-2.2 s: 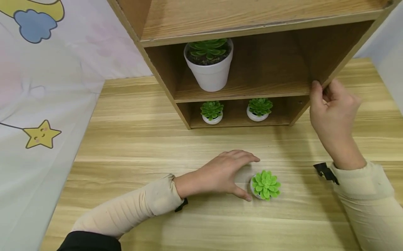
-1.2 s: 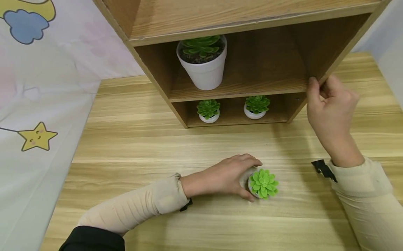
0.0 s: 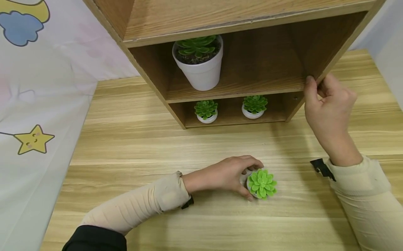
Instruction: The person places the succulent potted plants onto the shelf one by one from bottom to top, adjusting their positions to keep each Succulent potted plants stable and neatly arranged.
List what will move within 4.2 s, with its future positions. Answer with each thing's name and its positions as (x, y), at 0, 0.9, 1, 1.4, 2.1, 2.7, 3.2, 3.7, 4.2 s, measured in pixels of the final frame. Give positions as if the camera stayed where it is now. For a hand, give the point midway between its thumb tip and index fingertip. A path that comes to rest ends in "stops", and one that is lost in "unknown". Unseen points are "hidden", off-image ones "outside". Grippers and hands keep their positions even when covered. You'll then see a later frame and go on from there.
light green succulent in small ribbed white pot: (261, 184) (261, 184) (262, 184) (262, 185) (262, 188) (261, 183) (259, 181) (254, 174) (252, 170)
left hand: (253, 182) (255, 184) (255, 185) (256, 185) (255, 186) (254, 183) (252, 180) (248, 175) (247, 172)

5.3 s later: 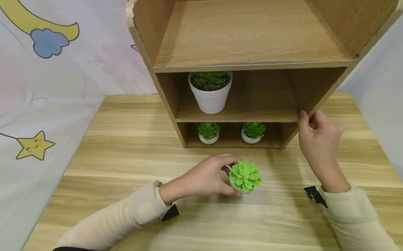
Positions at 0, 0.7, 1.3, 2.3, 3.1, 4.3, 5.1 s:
light green succulent in small ribbed white pot: (245, 177) (241, 168) (236, 160) (236, 153) (228, 148) (221, 131) (219, 126)
left hand: (239, 177) (234, 169) (230, 163) (228, 155) (222, 150) (217, 136) (215, 132)

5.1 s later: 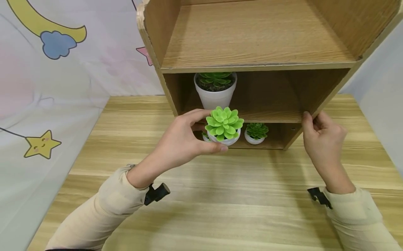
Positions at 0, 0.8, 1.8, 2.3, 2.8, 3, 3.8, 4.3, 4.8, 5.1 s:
light green succulent in small ribbed white pot: (224, 126) (222, 118) (220, 111) (220, 106) (219, 104) (220, 103) (219, 96) (216, 91) (216, 89) (215, 84)
left hand: (220, 132) (218, 126) (216, 119) (217, 116) (216, 115) (216, 114) (215, 108) (214, 104) (214, 99) (213, 97)

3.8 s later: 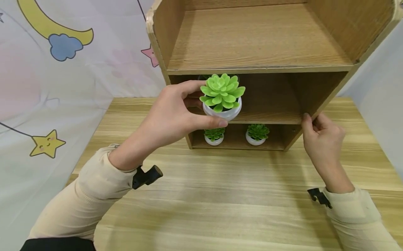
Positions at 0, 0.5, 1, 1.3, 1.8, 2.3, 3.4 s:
light green succulent in small ribbed white pot: (222, 97) (220, 92) (220, 90) (219, 86) (218, 77) (217, 70) (217, 55)
left hand: (219, 109) (218, 104) (218, 100) (217, 98) (216, 92) (216, 85) (216, 71)

